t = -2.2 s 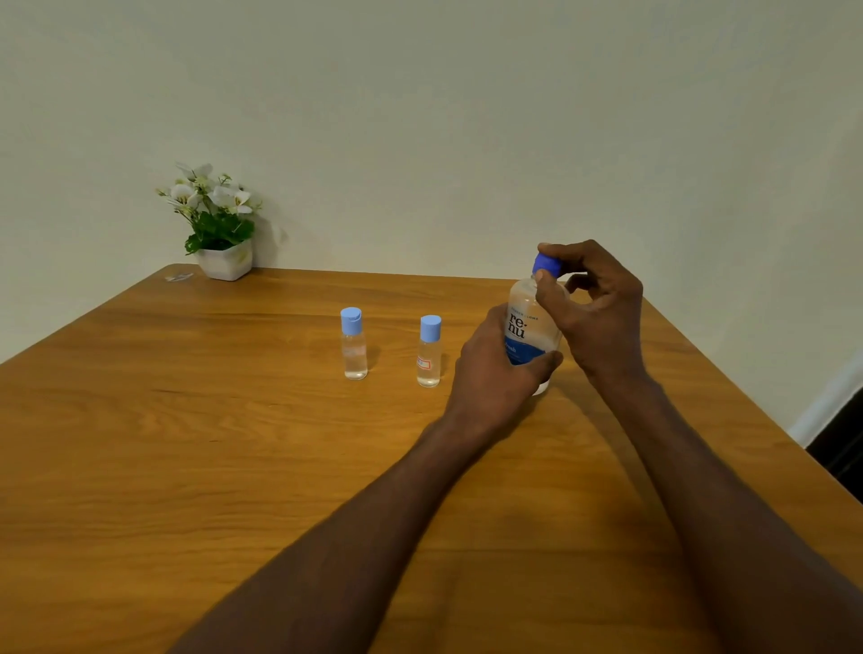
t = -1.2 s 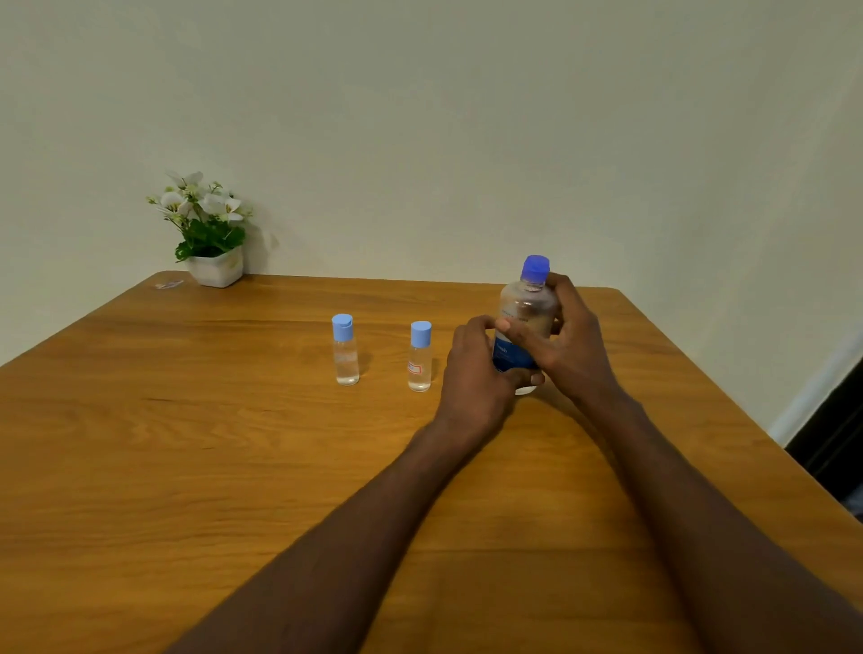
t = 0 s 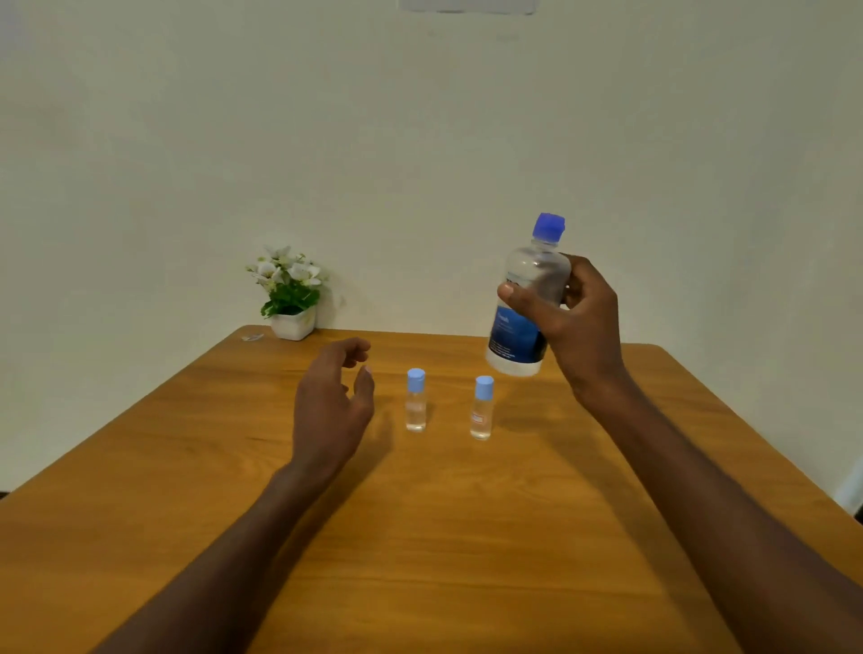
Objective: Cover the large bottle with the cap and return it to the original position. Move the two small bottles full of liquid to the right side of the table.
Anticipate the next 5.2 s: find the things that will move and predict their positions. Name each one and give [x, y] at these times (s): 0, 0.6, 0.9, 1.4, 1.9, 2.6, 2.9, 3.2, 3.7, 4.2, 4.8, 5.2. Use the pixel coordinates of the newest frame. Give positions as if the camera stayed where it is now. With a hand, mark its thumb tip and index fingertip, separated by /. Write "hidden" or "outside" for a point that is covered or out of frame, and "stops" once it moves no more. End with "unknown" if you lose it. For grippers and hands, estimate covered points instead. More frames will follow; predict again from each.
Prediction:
large Renu solution bottle with blue cap: [529, 298] [376, 287] [362, 311] [354, 305] stops
small clear bottle with light blue cap: [481, 409] [481, 409] [481, 409] [481, 409] [481, 409] [481, 409] [481, 409] [481, 409] [481, 409] [511, 395] [550, 387] [566, 379]
left hand: [365, 369]/[365, 345] [331, 361]/[325, 346] [328, 360]/[324, 345] [326, 362]/[322, 342] [327, 354]/[326, 343] [318, 362]/[332, 346] [382, 409]/[409, 394] [460, 448]/[470, 444] [456, 444]/[467, 432] [453, 446]/[467, 441] [495, 410]/[505, 400] [506, 393]/[516, 383]
right hand: [509, 288]/[536, 265] [355, 288]/[376, 265] [352, 317]/[364, 288] [345, 312]/[363, 296] [338, 308]/[365, 296] [392, 278]/[383, 272] [504, 330]/[511, 303] [518, 380]/[526, 356] [470, 400]/[510, 359] [503, 393]/[509, 375] [545, 375]/[535, 379] [561, 380]/[558, 374]

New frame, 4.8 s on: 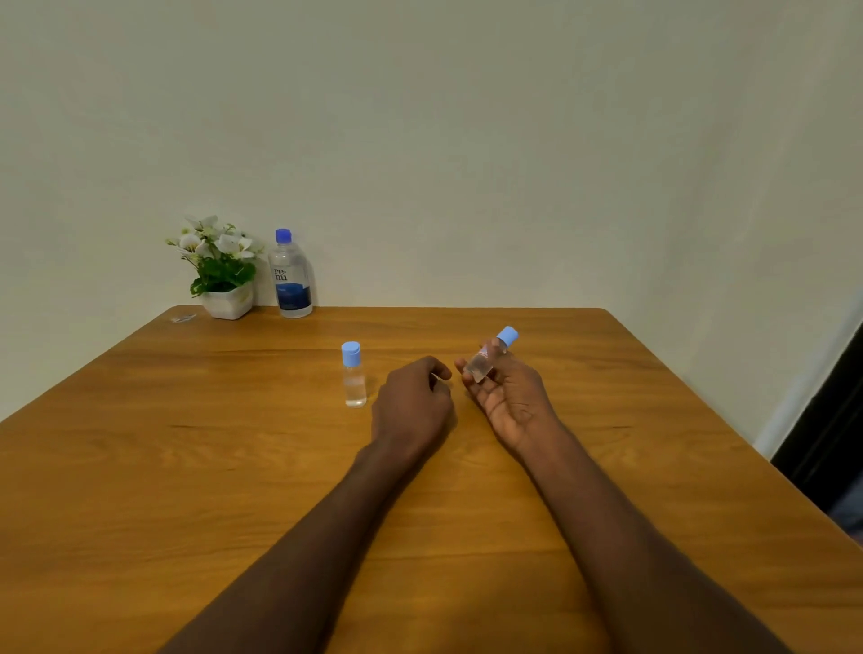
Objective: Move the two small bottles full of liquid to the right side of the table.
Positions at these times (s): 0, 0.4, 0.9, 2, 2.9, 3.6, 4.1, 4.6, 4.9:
small clear bottle with light blue cap: [491, 353] [508, 345] [568, 314] [560, 293] stops
small clear bottle with light blue cap: [353, 375] [353, 375] [353, 375] [353, 375] [353, 375] [353, 375] [357, 372] [405, 338] [425, 332]
left hand: [437, 380]/[447, 370] [450, 362]/[460, 352] [503, 345]/[481, 334] [496, 343]/[483, 333] [489, 340]/[485, 338] [306, 390]/[309, 373] [321, 388]/[312, 355] [329, 385]/[323, 356] [369, 364]/[367, 341]
right hand: [486, 342]/[478, 347] [503, 346]/[501, 340] [560, 314]/[579, 304] [543, 308]/[568, 310] [537, 324]/[561, 308] [386, 366]/[407, 340] [341, 390]/[359, 368] [402, 355]/[393, 337] [412, 348]/[404, 332]

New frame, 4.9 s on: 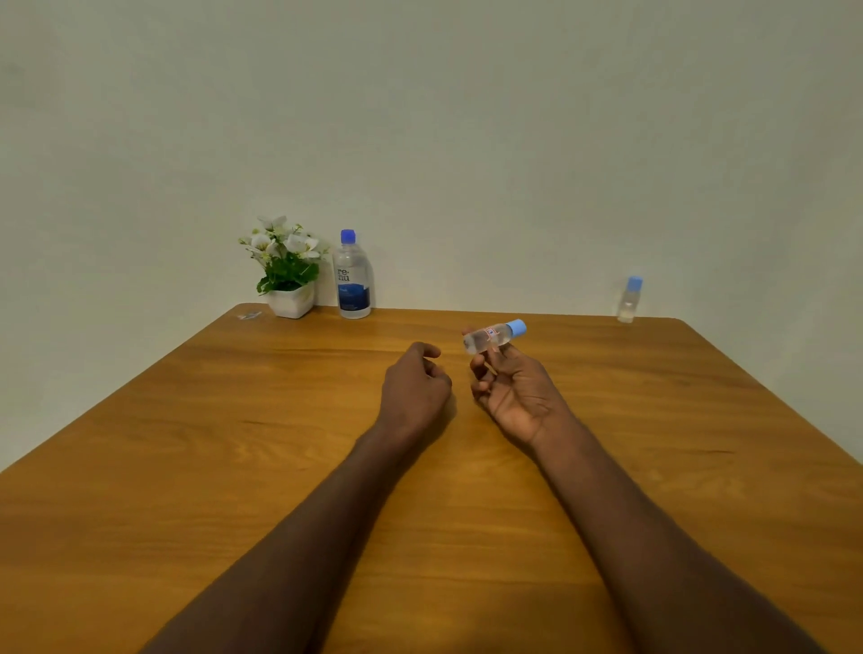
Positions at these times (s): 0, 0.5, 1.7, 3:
small clear bottle with light blue cap: [495, 337] [537, 325] [609, 298] [614, 295]
left hand: [435, 369]/[432, 345] [479, 357]/[481, 333] [509, 360]/[500, 346] [510, 360]/[501, 346]
right hand: [482, 353]/[471, 337] [524, 331]/[522, 330] [596, 313]/[632, 315] [603, 303]/[621, 309]

